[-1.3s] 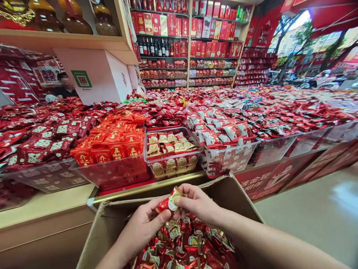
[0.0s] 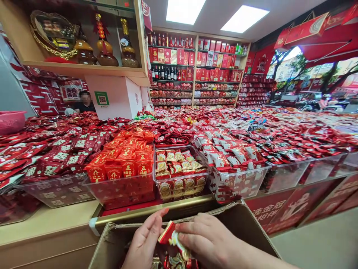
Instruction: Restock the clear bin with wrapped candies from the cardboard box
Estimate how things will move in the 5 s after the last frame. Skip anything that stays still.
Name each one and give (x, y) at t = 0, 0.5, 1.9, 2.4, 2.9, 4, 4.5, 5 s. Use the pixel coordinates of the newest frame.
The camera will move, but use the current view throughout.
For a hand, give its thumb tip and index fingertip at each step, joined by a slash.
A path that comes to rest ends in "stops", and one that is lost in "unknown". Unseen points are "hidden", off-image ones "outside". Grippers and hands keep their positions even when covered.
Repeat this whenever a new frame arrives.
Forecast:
red and gold wrapped candy: hidden hidden hidden hidden hidden (185, 234) (185, 226) (182, 230)
left hand: (164, 217)/(169, 210) (165, 219)/(167, 219) (166, 224)/(169, 224) unknown
right hand: (190, 245)/(175, 239) (177, 163)/(175, 162) (173, 160)/(173, 161) unknown

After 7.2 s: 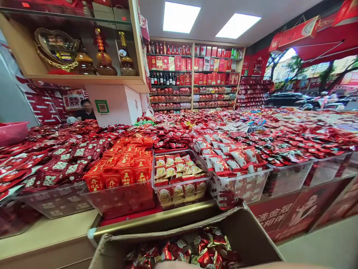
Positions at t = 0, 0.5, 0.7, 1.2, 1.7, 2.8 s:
red and gold wrapped candy: hidden hidden hidden (183, 235) (184, 246) (182, 237)

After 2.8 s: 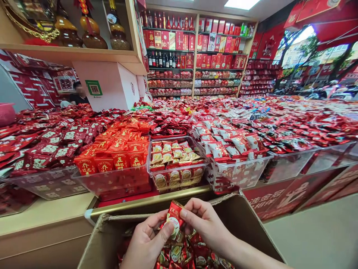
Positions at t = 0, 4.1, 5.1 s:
right hand: (180, 211)/(185, 219) (178, 253)/(176, 251) (216, 233)/(215, 239)

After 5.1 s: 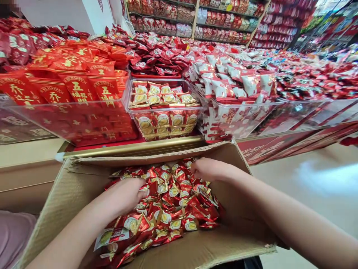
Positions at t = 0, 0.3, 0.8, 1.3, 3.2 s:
white and red candy packet with yellow fruit picture: (111, 238) (111, 238) (111, 238) (151, 188) (153, 171)
left hand: (146, 190)/(143, 193) (131, 186)/(129, 184) (134, 188)/(135, 186) (148, 174)/(147, 189) (148, 157)/(137, 143)
right hand: (197, 174)/(195, 178) (187, 191)/(188, 192) (112, 259)/(121, 235) (150, 186)/(159, 192) (161, 155)/(168, 163)

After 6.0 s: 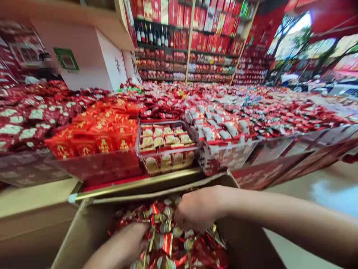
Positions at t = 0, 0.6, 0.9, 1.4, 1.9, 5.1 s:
red and gold wrapped candy: hidden hidden hidden (165, 225) (172, 225) (172, 124)
left hand: (145, 247)/(152, 240) (147, 268)/(151, 267) (152, 234)/(150, 237) (162, 218)/(158, 224) (171, 215)/(171, 221) unknown
right hand: (189, 228)/(191, 233) (211, 244)/(207, 241) (200, 222)/(200, 222) (161, 250)/(158, 237) (172, 240)/(172, 243) (169, 121)/(170, 118)

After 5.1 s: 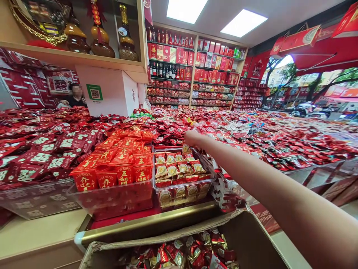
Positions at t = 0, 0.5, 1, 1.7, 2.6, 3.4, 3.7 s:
white and red candy packet with yellow fruit picture: (217, 263) (217, 263) (217, 263) (217, 263) outside outside (196, 263)
red and gold wrapped candy: (186, 149) (171, 146) (175, 154) (258, 257) (243, 268) hidden hidden
right hand: (183, 147)/(184, 144) (177, 147)/(173, 148) (182, 156)/(179, 157) (269, 247)/(256, 239) (245, 254)/(238, 259) (206, 236)/(211, 257) (212, 232)/(217, 255)

